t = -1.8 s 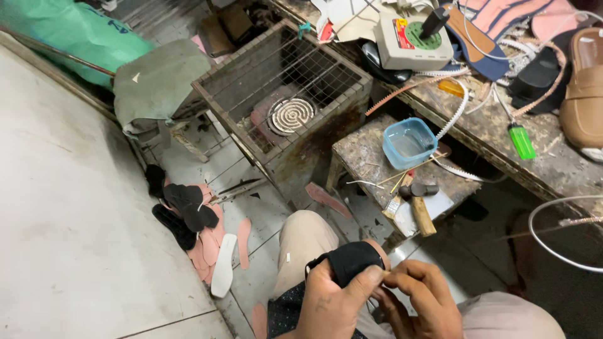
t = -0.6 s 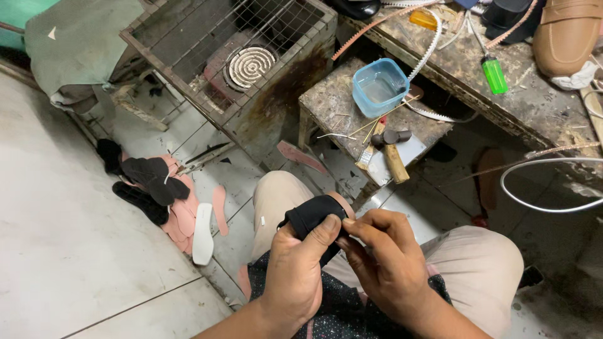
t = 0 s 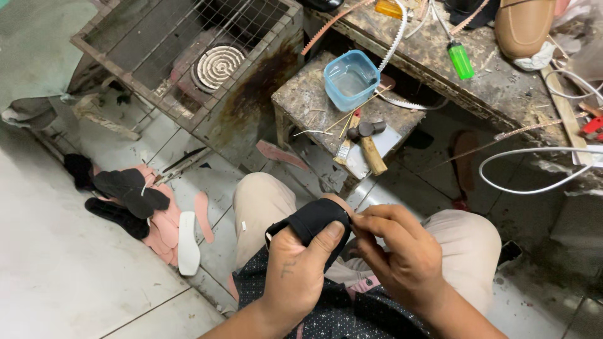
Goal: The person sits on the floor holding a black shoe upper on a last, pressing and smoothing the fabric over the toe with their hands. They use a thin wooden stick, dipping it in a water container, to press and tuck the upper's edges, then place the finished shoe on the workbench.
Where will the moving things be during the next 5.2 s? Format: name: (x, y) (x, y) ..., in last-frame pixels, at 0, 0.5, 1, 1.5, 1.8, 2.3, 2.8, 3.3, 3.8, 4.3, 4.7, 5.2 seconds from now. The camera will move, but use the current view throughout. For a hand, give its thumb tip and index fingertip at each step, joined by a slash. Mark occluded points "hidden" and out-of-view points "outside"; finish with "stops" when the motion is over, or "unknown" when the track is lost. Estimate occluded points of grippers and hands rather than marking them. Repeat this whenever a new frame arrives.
black shoe with pinkish-tan sole: (318, 222) (317, 226) (321, 232) (326, 235) (327, 234) (325, 230) (315, 215) (312, 215) (316, 219) (315, 218) (313, 218) (304, 215)
left hand: (340, 224)/(350, 227) (338, 231)/(343, 243) (347, 240)/(353, 249) (352, 246)/(363, 249) (351, 244)/(359, 250) (346, 238)/(357, 241) (340, 219)/(350, 221) (335, 222)/(344, 224) (337, 225)/(346, 224) (335, 223)/(344, 223) (336, 225)/(343, 220) (323, 219)/(331, 211)
right hand: (357, 234)/(361, 218) (369, 230)/(363, 214) (359, 237)/(360, 226) (366, 242)/(367, 233) (369, 244)/(368, 233) (371, 245)/(369, 225) (352, 234)/(350, 212) (351, 235)/(346, 214) (354, 232)/(350, 218) (355, 232)/(350, 220) (354, 228)/(349, 212) (342, 221)/(340, 207)

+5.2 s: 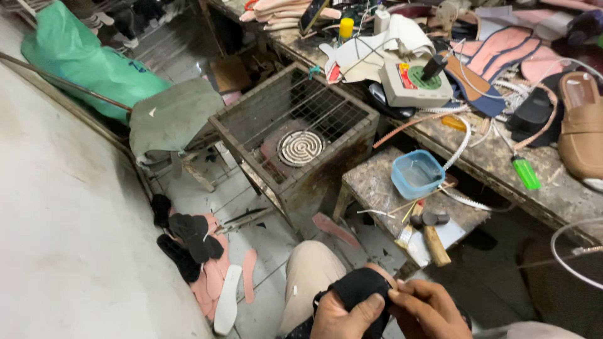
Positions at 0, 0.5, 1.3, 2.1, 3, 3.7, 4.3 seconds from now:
black shoe with pinkish-tan sole: (360, 289) (355, 291) (349, 291) (358, 285) (356, 285) (351, 275) (364, 281)
left hand: (383, 295)/(391, 289) (375, 296)/(385, 298) (365, 299)/(374, 289) (375, 287)/(385, 288) (374, 288)/(384, 288) (365, 279)/(375, 275) (382, 283)/(392, 283)
right hand: (395, 306)/(396, 290) (386, 313)/(389, 297) (382, 313)/(379, 293) (390, 305)/(386, 284) (386, 302)/(387, 287) (383, 310)/(385, 287) (405, 300)/(404, 286)

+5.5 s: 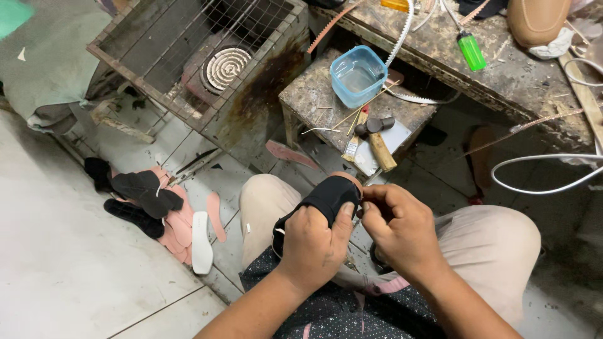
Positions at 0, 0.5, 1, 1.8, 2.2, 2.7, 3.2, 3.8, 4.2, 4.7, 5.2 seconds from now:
black shoe with pinkish-tan sole: (328, 201) (332, 196) (332, 192) (331, 196) (335, 201) (328, 201) (271, 190) (300, 182) (313, 191) (294, 220) (307, 219)
left hand: (351, 209)/(341, 209) (351, 201)/(356, 195) (351, 197)/(356, 192) (357, 202)/(358, 195) (369, 218)/(351, 220) (338, 213)/(329, 203) (290, 192)/(296, 192) (323, 188)/(328, 183) (328, 225)/(325, 208) (309, 221)/(304, 177) (323, 225)/(315, 183)
right hand: (367, 204)/(365, 195) (367, 202)/(368, 196) (366, 198)/(368, 189) (373, 202)/(368, 193) (373, 196)/(373, 187) (351, 185)/(347, 185) (369, 191)/(368, 199) (361, 195)/(355, 180) (355, 190)/(347, 175) (334, 205)/(325, 191) (342, 209)/(343, 184)

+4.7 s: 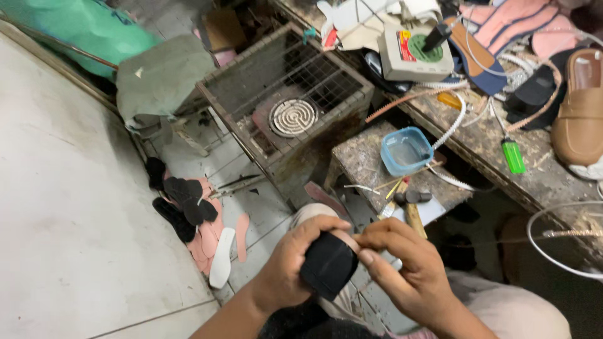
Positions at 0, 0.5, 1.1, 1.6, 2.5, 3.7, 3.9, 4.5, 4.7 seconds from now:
black shoe with pinkish-tan sole: (330, 261) (341, 263) (333, 257) (328, 252) (312, 262) (333, 269) (334, 270) (341, 280) (344, 284)
left hand: (344, 265)/(348, 226) (355, 272)/(356, 234) (348, 247)/(343, 233) (328, 227)/(339, 229) (330, 250)/(325, 237) (348, 262)/(345, 245) (349, 266)/(344, 246) (354, 276)/(350, 248) (354, 280)/(352, 250)
right hand: (367, 257)/(362, 242) (373, 262)/(379, 240) (368, 256)/(380, 241) (362, 254)/(368, 235) (365, 263)/(369, 247) (365, 259)/(365, 251) (367, 267)/(365, 256) (364, 268)/(372, 260) (366, 270)/(373, 264)

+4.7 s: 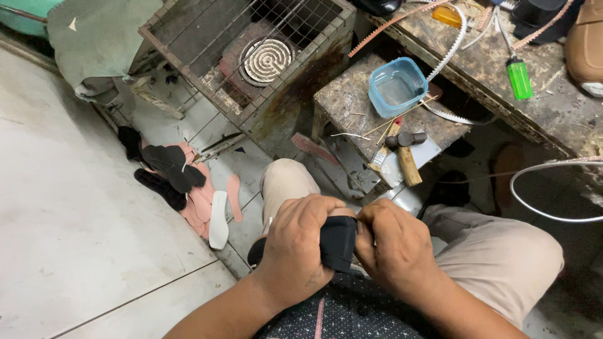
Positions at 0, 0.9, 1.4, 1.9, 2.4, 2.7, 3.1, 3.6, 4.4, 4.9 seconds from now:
black shoe with pinkish-tan sole: (335, 240) (328, 234) (333, 236) (337, 239) (336, 233) (329, 226) (337, 232) (341, 222) (351, 225) (345, 220)
left hand: (345, 236)/(340, 207) (343, 231)/(341, 207) (350, 239)/(343, 208) (348, 234)/(346, 209) (349, 237)/(347, 201) (346, 228)/(345, 194) (352, 235)/(348, 203) (346, 246)/(347, 179) (362, 218)/(364, 194) (359, 222)/(356, 195)
right hand: (357, 223)/(364, 216) (370, 224)/(367, 222) (362, 229)/(361, 219) (362, 231)/(371, 216) (386, 228)/(395, 219) (378, 226)/(380, 206) (365, 220)/(364, 218) (380, 199)/(374, 187) (386, 222)/(377, 211) (372, 223)/(365, 214)

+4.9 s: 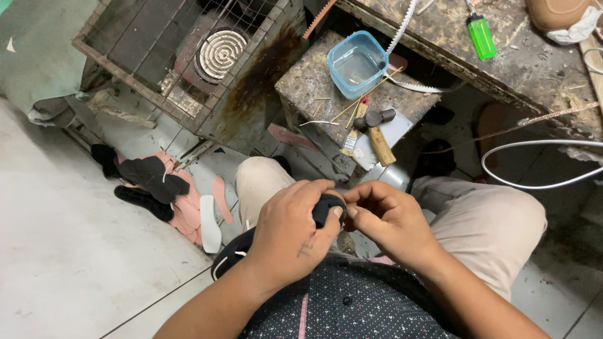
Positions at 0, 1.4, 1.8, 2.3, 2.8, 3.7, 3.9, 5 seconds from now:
black shoe with pinkish-tan sole: (324, 213) (305, 230) (314, 220) (304, 218) (264, 211) (290, 239) (293, 244) (259, 234)
left hand: (335, 214)/(330, 186) (318, 217)/(331, 192) (331, 220)/(326, 188) (319, 213)/(315, 181) (280, 208)/(272, 168) (298, 241)/(294, 210) (300, 242)/(295, 216) (260, 219)/(258, 202)
right hand: (353, 211)/(346, 203) (355, 227)/(344, 210) (351, 220)/(347, 201) (371, 216)/(359, 207) (331, 208)/(325, 188) (314, 217)/(316, 207) (315, 220)/(317, 214) (359, 161)/(366, 146)

